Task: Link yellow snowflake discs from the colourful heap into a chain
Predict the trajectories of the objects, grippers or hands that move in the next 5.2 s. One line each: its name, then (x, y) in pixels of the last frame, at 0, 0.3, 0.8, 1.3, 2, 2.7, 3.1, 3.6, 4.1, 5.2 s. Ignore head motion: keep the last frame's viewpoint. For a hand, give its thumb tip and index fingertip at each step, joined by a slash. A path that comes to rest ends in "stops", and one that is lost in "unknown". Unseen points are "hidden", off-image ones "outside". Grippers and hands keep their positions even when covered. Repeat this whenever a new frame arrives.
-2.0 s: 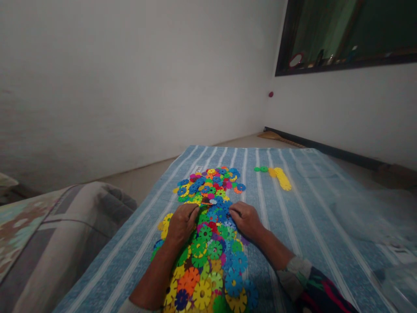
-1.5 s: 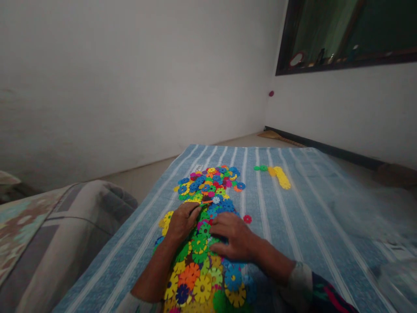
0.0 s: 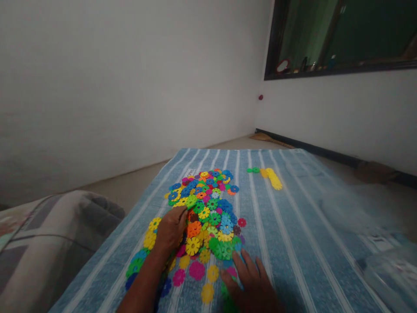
heap of colourful snowflake discs: (202, 217) (201, 216) (198, 216) (197, 211) (198, 213) (195, 245) stops
green snowflake disc: hidden hidden hidden hidden hidden (237, 212) (237, 212) (237, 212) (238, 218) (250, 237)
left hand: (187, 211)/(190, 211) (187, 211)/(190, 209) (196, 203)/(198, 203) (193, 199)/(194, 199) (202, 195)/(204, 195) (226, 211)/(229, 209) (235, 238)/(237, 232) (234, 242)/(235, 235) (234, 225)/(232, 218) (229, 247)/(230, 236)
right hand: (226, 289)/(221, 269) (216, 279)/(222, 231) (204, 255)/(213, 211) (198, 228)/(206, 198) (223, 197)/(221, 189) (242, 220)/(236, 214) (260, 267)/(249, 258) (272, 264)/(261, 263) (250, 229)/(248, 227) (273, 265)/(270, 266)

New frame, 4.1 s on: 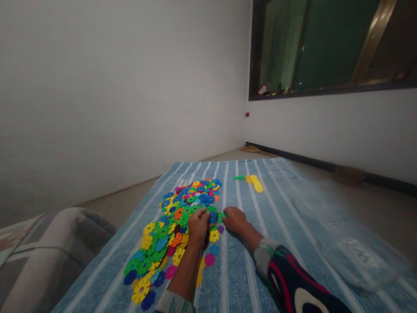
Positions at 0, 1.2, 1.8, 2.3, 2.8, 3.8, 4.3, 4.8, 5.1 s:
green snowflake disc: (222, 217) (229, 230) (218, 229) (210, 228) (214, 227) (216, 230) (214, 231) (213, 231) (212, 235)
left hand: (209, 212)/(209, 209) (204, 227)/(207, 221) (194, 233)/(197, 226) (181, 235)/(185, 229) (114, 249)/(107, 257) unknown
right hand: (224, 217)/(224, 217) (235, 238)/(233, 239) (224, 239)/(222, 241) (214, 236)/(212, 236) (214, 241)/(213, 241) (216, 246)/(214, 247) (214, 248)/(212, 250) (214, 246)/(213, 246) (215, 238)/(216, 240)

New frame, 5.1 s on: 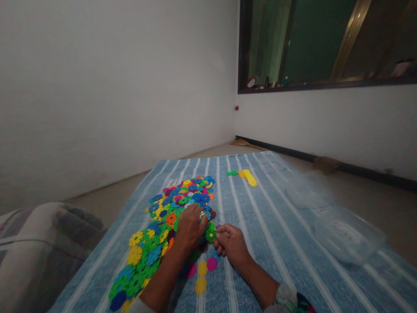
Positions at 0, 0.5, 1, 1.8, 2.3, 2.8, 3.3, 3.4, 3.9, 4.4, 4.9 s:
green snowflake disc: (210, 232) (237, 187) (234, 175) stops
left hand: (206, 214)/(206, 212) (209, 221)/(211, 220) (208, 223)/(212, 218) (210, 224)/(215, 216) (210, 224)/(215, 217) (210, 222)/(214, 218) (209, 222)/(215, 217) (209, 222)/(214, 217) (209, 222)/(215, 217) (211, 221)/(215, 217) (208, 227)/(211, 226)
right hand: (215, 235)/(216, 237) (239, 184)/(239, 185) (237, 173)/(234, 174) (238, 172)/(238, 171) (240, 174)/(238, 175) (241, 189)/(240, 192) (233, 181)/(232, 182) (234, 179)/(233, 181) (234, 180)/(234, 181) (235, 188)/(233, 188) (227, 230)/(228, 230)

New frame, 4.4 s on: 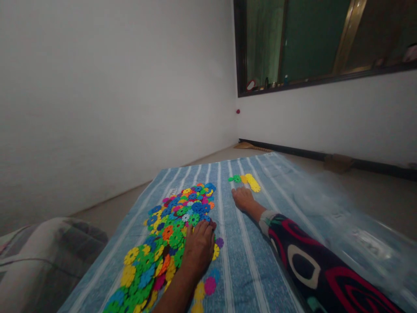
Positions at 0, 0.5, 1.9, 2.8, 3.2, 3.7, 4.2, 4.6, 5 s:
green snowflake disc: hidden hidden (191, 228) (235, 182) (236, 180) (236, 180) (237, 182) stops
left hand: (211, 233)/(216, 228) (208, 240)/(212, 239) (188, 245)/(191, 246) (187, 245)/(189, 243) (187, 248)/(188, 244) (188, 248)/(188, 244) (188, 249)/(188, 244) (188, 249)/(189, 244) (189, 248)/(191, 245)
right hand: (237, 195)/(236, 194) (229, 243)/(230, 242) (196, 224)/(202, 221) (237, 180)/(235, 180) (239, 178)/(237, 180) (241, 177)/(239, 178) (235, 182)/(235, 184) (232, 187)/(231, 186) (211, 219)/(211, 222)

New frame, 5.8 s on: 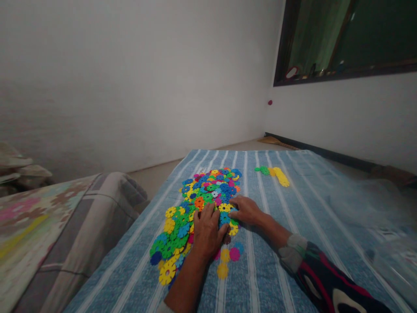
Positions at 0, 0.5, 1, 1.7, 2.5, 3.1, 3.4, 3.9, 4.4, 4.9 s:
translucent amber snowflake disc: (223, 271) (223, 271) (223, 271) (223, 271) (222, 268) (233, 234) (271, 168) (271, 170) (270, 169) hidden
translucent amber snowflake disc: (225, 256) (225, 256) (225, 256) (225, 257) hidden hidden (272, 167) (271, 168) (270, 168) hidden
left hand: (224, 223)/(222, 214) (220, 224)/(223, 215) (221, 223)/(224, 215) (221, 220)/(223, 216) stops
right hand: (229, 214)/(231, 210) (229, 212)/(231, 210) (231, 211)/(232, 204) (227, 263)/(227, 253) (220, 279)/(223, 262) (234, 239)/(237, 234) (274, 172)/(273, 172) stops

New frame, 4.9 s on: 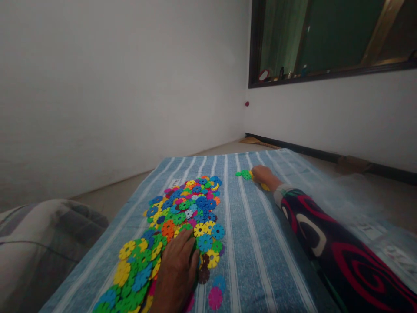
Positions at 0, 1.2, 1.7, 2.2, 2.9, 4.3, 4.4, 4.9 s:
yellow snowflake disc: (209, 227) (210, 226) (240, 194) (270, 186) stops
right hand: (256, 177)/(255, 174) (208, 229)/(214, 224) (242, 193)/(240, 192) (273, 185)/(270, 184) (274, 190)/(272, 184) (273, 186)/(269, 186) (274, 185)/(270, 186) (266, 189)/(273, 187)

